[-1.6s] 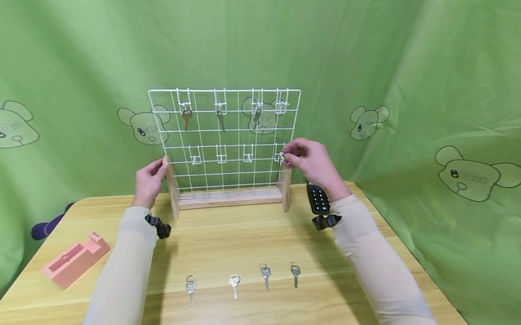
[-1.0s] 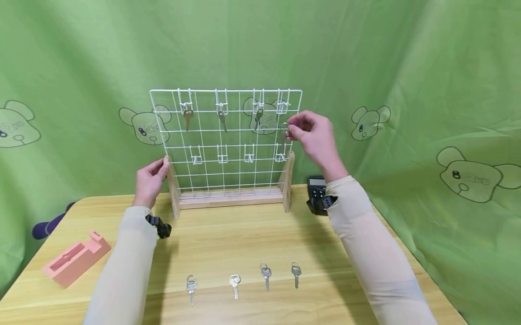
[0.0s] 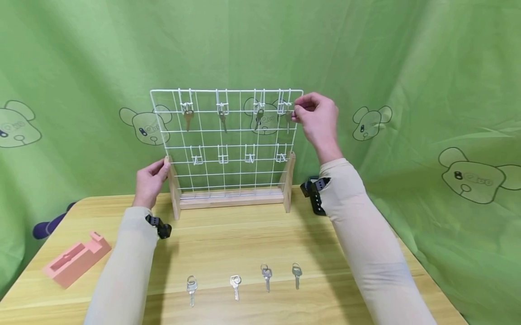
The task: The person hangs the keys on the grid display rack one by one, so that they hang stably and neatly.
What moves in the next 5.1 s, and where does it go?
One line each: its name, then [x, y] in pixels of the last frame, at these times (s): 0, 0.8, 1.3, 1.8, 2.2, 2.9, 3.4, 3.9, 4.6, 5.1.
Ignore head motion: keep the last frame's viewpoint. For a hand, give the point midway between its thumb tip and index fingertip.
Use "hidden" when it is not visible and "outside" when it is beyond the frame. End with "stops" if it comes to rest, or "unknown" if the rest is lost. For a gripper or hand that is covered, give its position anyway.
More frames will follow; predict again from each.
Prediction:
right hand: [308, 106] [308, 118] [302, 162] [280, 195] [259, 219] [222, 253] [205, 270] [201, 278] [207, 275] [209, 267]

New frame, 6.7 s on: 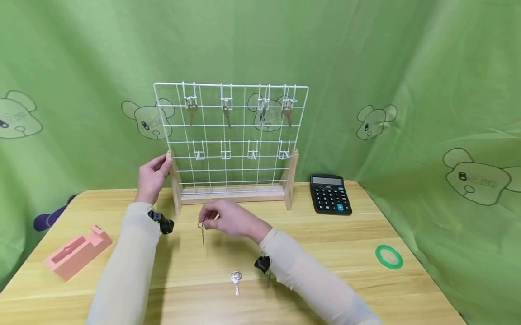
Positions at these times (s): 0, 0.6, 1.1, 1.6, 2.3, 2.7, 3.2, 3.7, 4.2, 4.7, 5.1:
silver key with ring: [202, 232] [201, 212] [199, 196] [195, 181] [198, 167] [197, 166] [199, 165] stops
right hand: [215, 224] [215, 204] [213, 188] [211, 171] [213, 160] [212, 162] [212, 161] [217, 164] [230, 197] [241, 233] [248, 254]

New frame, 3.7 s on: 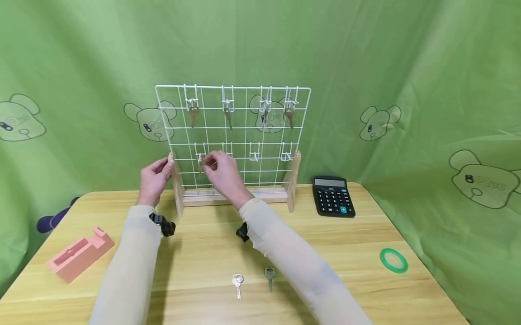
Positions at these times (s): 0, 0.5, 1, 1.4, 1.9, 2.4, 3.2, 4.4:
right hand: [218, 166] [232, 200] [243, 235] [250, 257] [250, 270] [250, 275] [251, 275] [248, 262]

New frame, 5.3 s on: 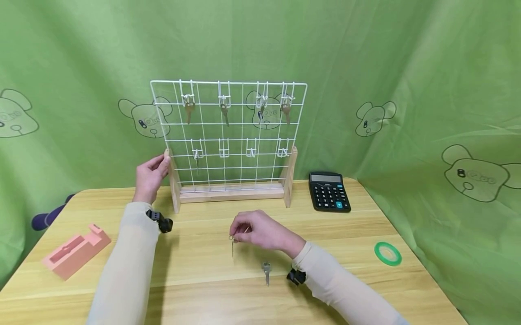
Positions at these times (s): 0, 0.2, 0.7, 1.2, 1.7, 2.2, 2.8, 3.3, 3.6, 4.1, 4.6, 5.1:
silver key with ring: [233, 246] [231, 241] [229, 227] [232, 210] [232, 199] [229, 187] [228, 169] [225, 163] stops
right hand: [245, 237] [245, 233] [243, 217] [246, 202] [247, 191] [243, 176] [242, 158] [240, 156] [240, 158] [247, 169] [264, 205] [276, 238]

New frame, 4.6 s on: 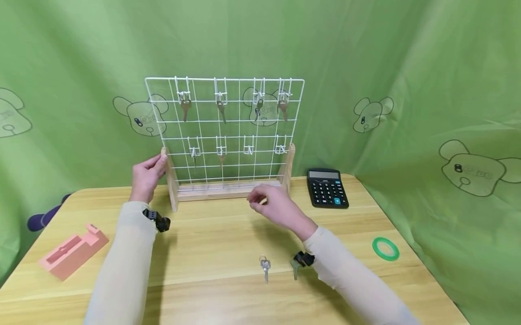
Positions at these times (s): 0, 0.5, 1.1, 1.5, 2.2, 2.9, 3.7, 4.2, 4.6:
silver key with ring: [265, 267] [265, 267] [265, 268] [266, 270] [265, 267] [263, 258] [262, 241] [261, 229] [259, 217]
right hand: [262, 203] [275, 235] [276, 252] [274, 256] [276, 254] [275, 248] [276, 232] [275, 221] [273, 210]

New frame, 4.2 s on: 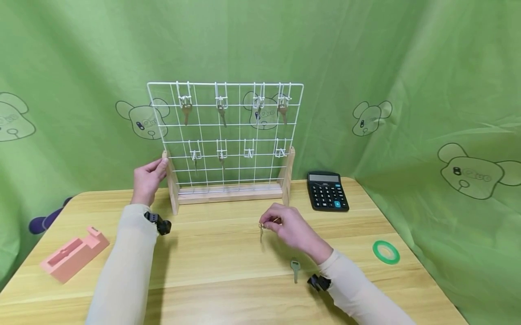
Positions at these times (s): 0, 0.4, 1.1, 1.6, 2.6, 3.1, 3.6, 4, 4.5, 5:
silver key with ring: [261, 231] [259, 219] [258, 195] [254, 177] [251, 163] stops
right hand: [275, 223] [273, 212] [273, 186] [268, 169] [267, 157] [270, 161] [276, 181] [278, 197] [286, 214] [300, 239]

